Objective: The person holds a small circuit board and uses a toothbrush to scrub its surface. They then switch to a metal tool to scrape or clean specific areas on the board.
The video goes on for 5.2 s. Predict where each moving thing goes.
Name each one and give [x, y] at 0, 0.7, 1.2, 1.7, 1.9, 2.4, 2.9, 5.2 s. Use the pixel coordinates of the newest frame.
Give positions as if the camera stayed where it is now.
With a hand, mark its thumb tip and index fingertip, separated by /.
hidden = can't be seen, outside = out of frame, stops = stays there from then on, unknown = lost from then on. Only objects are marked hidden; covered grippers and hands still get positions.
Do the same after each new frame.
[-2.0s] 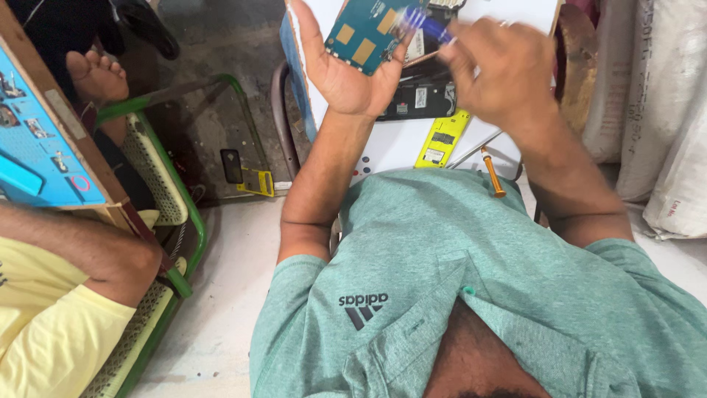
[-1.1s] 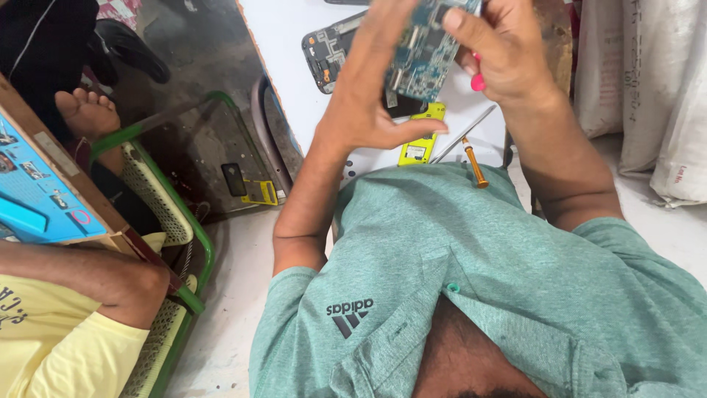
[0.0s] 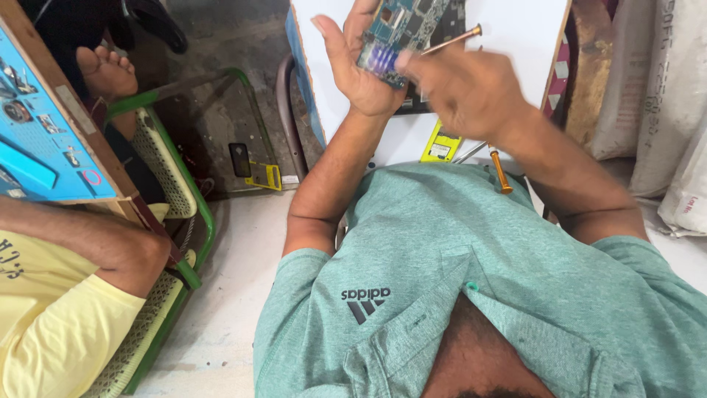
blue-green circuit board: [404, 33] [390, 24] [384, 9] [387, 12] [395, 9] [404, 14] [408, 14] [489, 28]
toothbrush with pink, white and blue handle: [404, 64] [439, 8] [408, 71] [441, 27] [426, 41] [412, 51] outside outside
left hand: [311, 22]/outside [291, 4]/outside outside outside outside outside outside outside
right hand: [427, 78]/[411, 58] [454, 39]/[434, 2] [432, 80]/[411, 67] [451, 49]/[438, 41] [444, 60]/[427, 41] [432, 65]/[413, 37] [462, 20]/outside [516, 24]/[521, 2]

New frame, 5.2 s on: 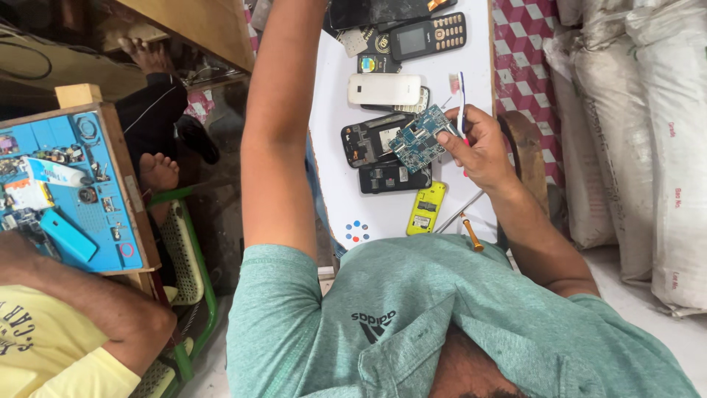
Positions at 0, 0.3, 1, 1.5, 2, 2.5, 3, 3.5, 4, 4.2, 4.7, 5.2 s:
blue-green circuit board: [423, 138] [429, 124] [400, 120] [400, 123] [400, 125] [399, 127] [397, 131] [395, 128] [396, 124] [397, 120] [395, 112] [399, 110]
toothbrush with pink, white and blue handle: [461, 114] [473, 110] [444, 113] [445, 117] [444, 121] [442, 125] [439, 130] [435, 127] [436, 114] [440, 110] [441, 101] [446, 97]
right hand: [439, 136]/[441, 123] [449, 123]/[455, 105] [421, 120]/[431, 97] [424, 124]/[442, 101] [417, 137]/[431, 106] [416, 143]/[428, 114] [413, 148]/[424, 117] [413, 149]/[424, 107] [414, 143]/[421, 93] [417, 138]/[425, 84] [417, 127]/[428, 77] [419, 125]/[436, 70]

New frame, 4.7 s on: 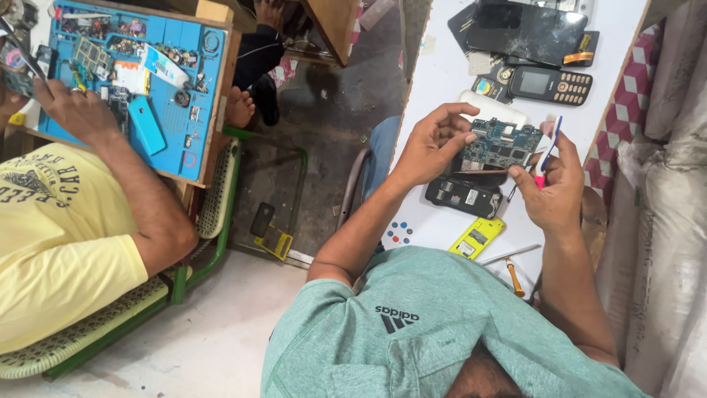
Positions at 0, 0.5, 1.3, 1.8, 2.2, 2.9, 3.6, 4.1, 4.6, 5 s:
blue-green circuit board: [502, 146] [503, 146] [505, 144] [500, 147] [500, 157] [507, 159] [508, 158] [507, 157] [501, 159] [499, 155]
left hand: [474, 140]/[477, 114] [471, 135]/[476, 127] [473, 135]/[475, 132] [472, 130]/[470, 134] [475, 135]/[476, 140] [479, 140]/[480, 134] [481, 152]/[483, 141] [481, 151]/[484, 139] [477, 146]/[477, 130] [473, 143]/[479, 119]
right hand: [512, 168]/[544, 128] [515, 166]/[555, 125] [518, 163]/[553, 131] [513, 165]/[550, 130] [504, 186]/[539, 134] [504, 184]/[535, 134] stops

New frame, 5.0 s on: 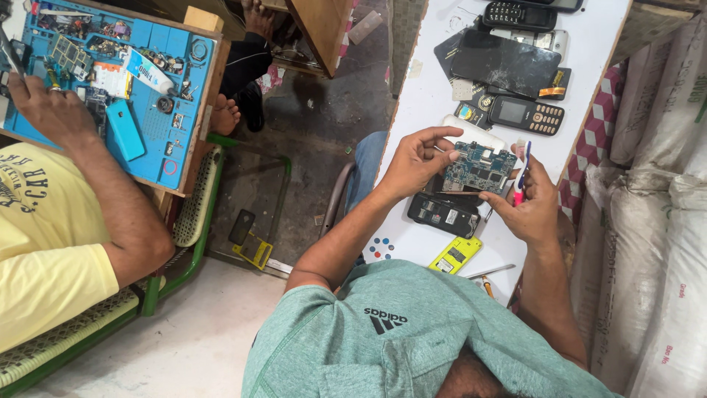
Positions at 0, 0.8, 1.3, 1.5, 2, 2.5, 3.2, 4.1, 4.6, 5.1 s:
blue-green circuit board: [478, 169] [472, 173] [479, 168] [478, 168] [473, 171] [477, 170] [492, 173] [490, 155] stops
toothbrush with pink, white and blue handle: [523, 175] [515, 179] [517, 175] [517, 175] [514, 179] [518, 178] [546, 175] [533, 178] [519, 170] [515, 171]
left hand: [455, 157]/[460, 135] [453, 158]/[456, 147] [463, 186]/[473, 139] [467, 189]/[473, 137] [465, 188]/[470, 143] [467, 188]/[471, 141] [467, 167]/[470, 162] [458, 152]/[466, 144] [464, 162]/[471, 146] [461, 163]/[466, 153]
right hand: [482, 193]/[513, 147] [475, 199]/[506, 155] [478, 200]/[502, 158] [478, 200]/[499, 160] [477, 206]/[494, 166] [481, 203]/[498, 166] [510, 178]/[519, 173] [483, 185]/[525, 155] [477, 189]/[514, 148] [472, 194]/[506, 152]

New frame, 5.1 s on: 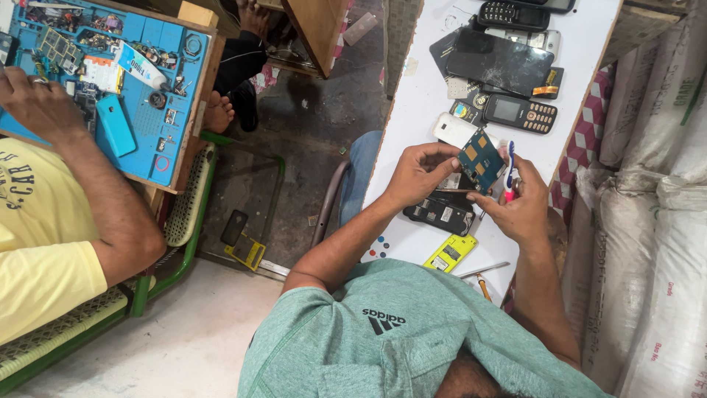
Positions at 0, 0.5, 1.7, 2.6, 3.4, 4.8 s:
toothbrush with pink, white and blue handle: [509, 172] [507, 171] [494, 173] [511, 168] [505, 172] [516, 176]
left hand: [456, 164]/[462, 155] [456, 165]/[461, 150] [448, 156]/[455, 149] [455, 164]/[454, 161] [456, 169]/[451, 167] [465, 182]/[464, 163]
right hand: [467, 196]/[501, 154] [465, 195]/[498, 152] [452, 199]/[498, 159] [479, 185]/[509, 146] [472, 193]/[505, 148] [472, 196]/[504, 155]

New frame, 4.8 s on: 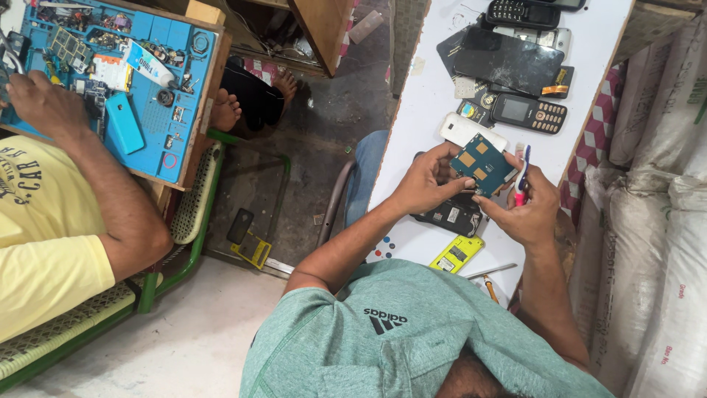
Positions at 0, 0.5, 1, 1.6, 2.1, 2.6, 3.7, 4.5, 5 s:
toothbrush with pink, white and blue handle: [521, 177] [521, 178] [528, 177] [532, 175] [526, 171] [527, 173] [523, 174] [544, 176] [543, 174]
left hand: [470, 183]/[469, 164] [467, 174]/[465, 157] [469, 177]/[467, 160] [459, 165]/[463, 150] [455, 162]/[456, 155] [460, 167]/[457, 163] stops
right hand: [476, 197]/[509, 156] [478, 193]/[517, 154] [480, 193]/[515, 158] [485, 192]/[519, 159] [498, 183]/[535, 145] [498, 180]/[515, 155] [496, 182]/[509, 162] [518, 179]/[525, 171] [516, 176]/[525, 167]

